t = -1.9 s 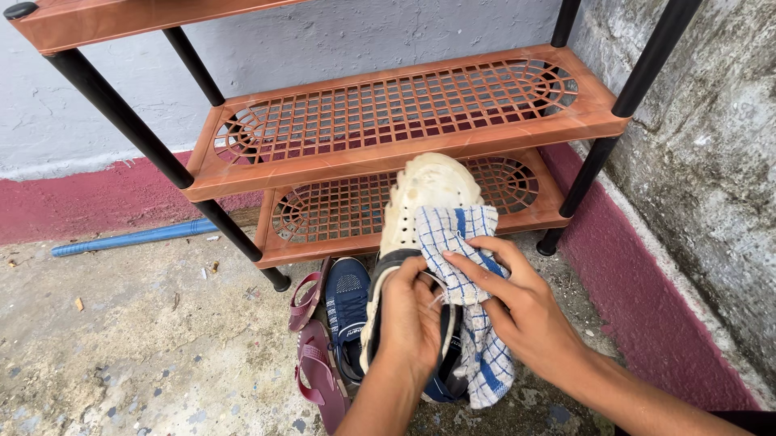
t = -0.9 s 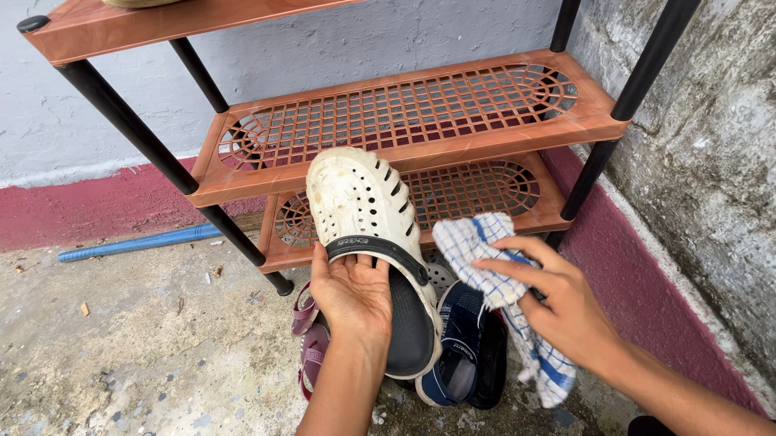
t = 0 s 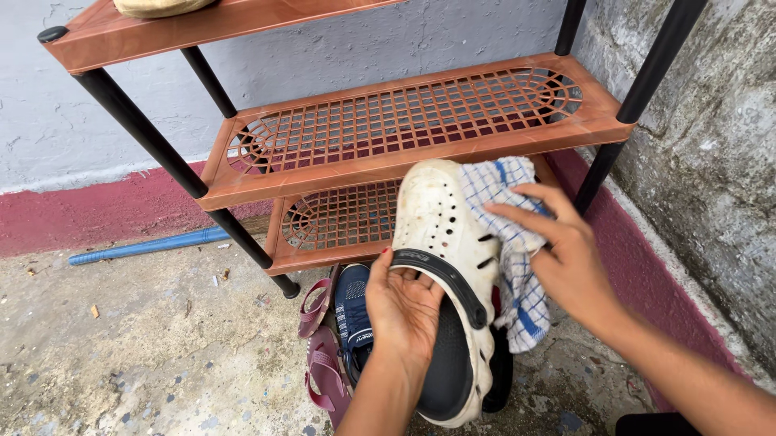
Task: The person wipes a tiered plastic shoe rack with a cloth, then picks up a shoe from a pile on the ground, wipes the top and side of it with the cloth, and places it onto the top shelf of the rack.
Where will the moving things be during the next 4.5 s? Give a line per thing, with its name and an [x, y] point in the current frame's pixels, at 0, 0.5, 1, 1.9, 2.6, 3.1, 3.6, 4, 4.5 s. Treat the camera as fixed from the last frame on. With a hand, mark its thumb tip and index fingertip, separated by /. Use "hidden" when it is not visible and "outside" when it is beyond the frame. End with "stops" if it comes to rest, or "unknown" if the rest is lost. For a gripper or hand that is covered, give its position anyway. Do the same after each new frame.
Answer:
white clog with dark strap: [445, 272] [385, 242] [470, 260] [414, 287] [412, 279] [401, 289] [388, 296] [379, 296] [384, 290]
blue and white checked cloth: [512, 230] [464, 292] [544, 206] [509, 228] [524, 264] [476, 253] [495, 242] [438, 282] [505, 245]
left hand: [390, 250]/[419, 237] [337, 249]/[359, 227] [422, 255]/[451, 241] [489, 290]/[479, 298] [484, 312]/[471, 318] [480, 315]/[474, 320] [447, 322]/[448, 301] [448, 325]/[444, 294] [443, 319]/[436, 320]
right hand: [550, 252]/[493, 206] [490, 317]/[437, 270] [563, 220]/[535, 166] [533, 253]/[490, 200] [542, 248]/[500, 203] [528, 278]/[456, 253] [529, 268]/[478, 226] [491, 325]/[432, 305] [521, 275]/[479, 242]

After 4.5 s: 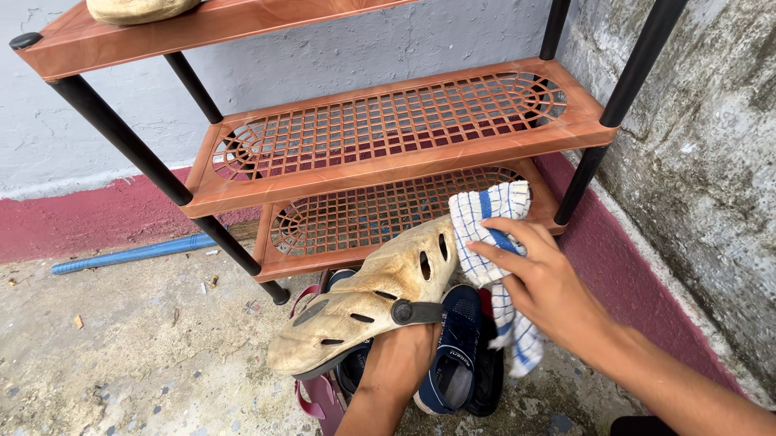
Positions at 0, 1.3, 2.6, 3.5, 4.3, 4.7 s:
white clog with dark strap: [376, 294] [409, 273] [431, 251] [455, 280] [393, 254] [417, 263]
blue and white checked cloth: [495, 248] [451, 265] [490, 227] [485, 222] [457, 286] [476, 258]
left hand: [435, 323]/[428, 324] [407, 268]/[421, 258] [412, 260]/[429, 242] [436, 267]/[455, 258] [372, 255]/[382, 241] [404, 258]/[414, 248]
right hand: [511, 278]/[469, 246] [477, 308]/[423, 259] [513, 262]/[463, 205] [503, 253]/[453, 205] [453, 291]/[443, 230] [475, 269]/[462, 218]

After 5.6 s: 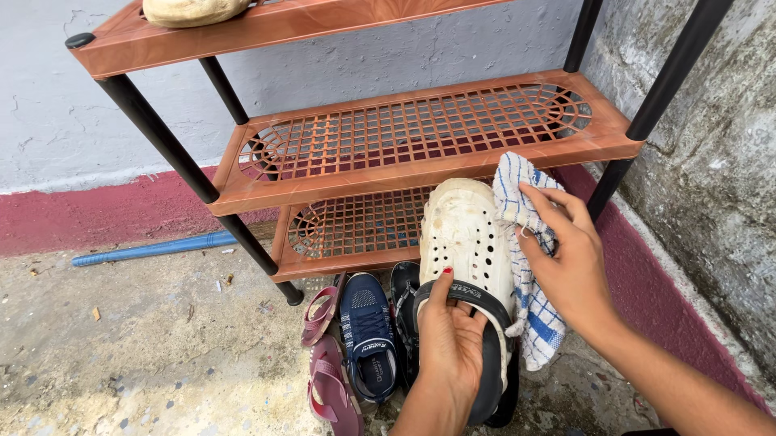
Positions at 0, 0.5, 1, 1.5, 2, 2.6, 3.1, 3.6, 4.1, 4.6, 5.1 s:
white clog with dark strap: [466, 281] [393, 262] [448, 303] [399, 268] [390, 307] [434, 274] [394, 262] [397, 248] [329, 232] [372, 245] [455, 259]
blue and white checked cloth: [527, 242] [449, 299] [509, 226] [461, 260] [466, 240] [511, 211] [444, 318] [468, 294] [431, 330] [460, 263] [518, 214]
left hand: [445, 273]/[454, 262] [367, 259]/[383, 246] [489, 286]/[492, 278] [417, 274]/[420, 270] [479, 308]/[471, 312] [459, 281]/[461, 256] [373, 251]/[382, 238] [363, 249]/[375, 232] [284, 242]/[296, 220] [343, 249]/[354, 228] [446, 265]/[453, 249]
right hand: [519, 237]/[520, 188] [453, 322]/[425, 273] [511, 251]/[483, 211] [470, 299]/[431, 262] [496, 288]/[444, 261] [515, 261]/[484, 203] [450, 347]/[428, 274] [481, 307]/[460, 235] [476, 361]/[406, 324] [493, 308]/[438, 269] [536, 234]/[493, 182]

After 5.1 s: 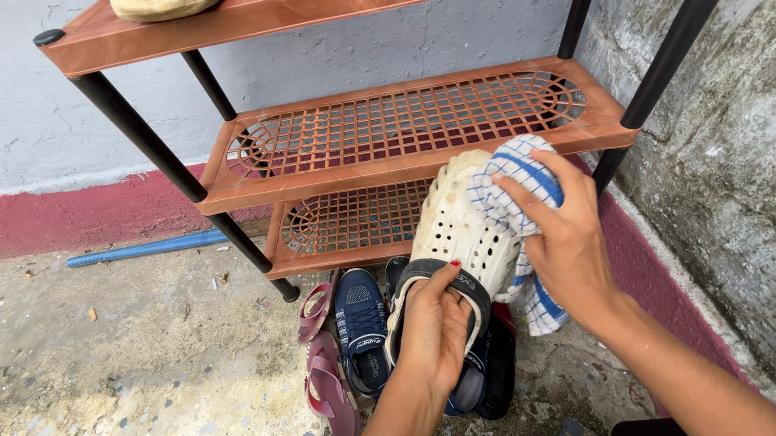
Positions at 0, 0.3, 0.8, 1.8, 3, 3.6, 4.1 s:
white clog with dark strap: [458, 257] [458, 243] [421, 152] [340, 12] outside outside outside
blue and white checked cloth: [521, 212] [546, 221] [515, 173] outside [443, 14] stops
white clog with dark strap: [164, 7] [164, 7] [164, 7] [164, 7] [164, 7] outside outside
left hand: [449, 263]/[457, 246] [462, 261]/[467, 242] [400, 175]/[407, 154] outside outside outside outside
right hand: [540, 231]/[496, 180] [570, 200]/[559, 145] [528, 137]/[530, 108] outside outside outside outside

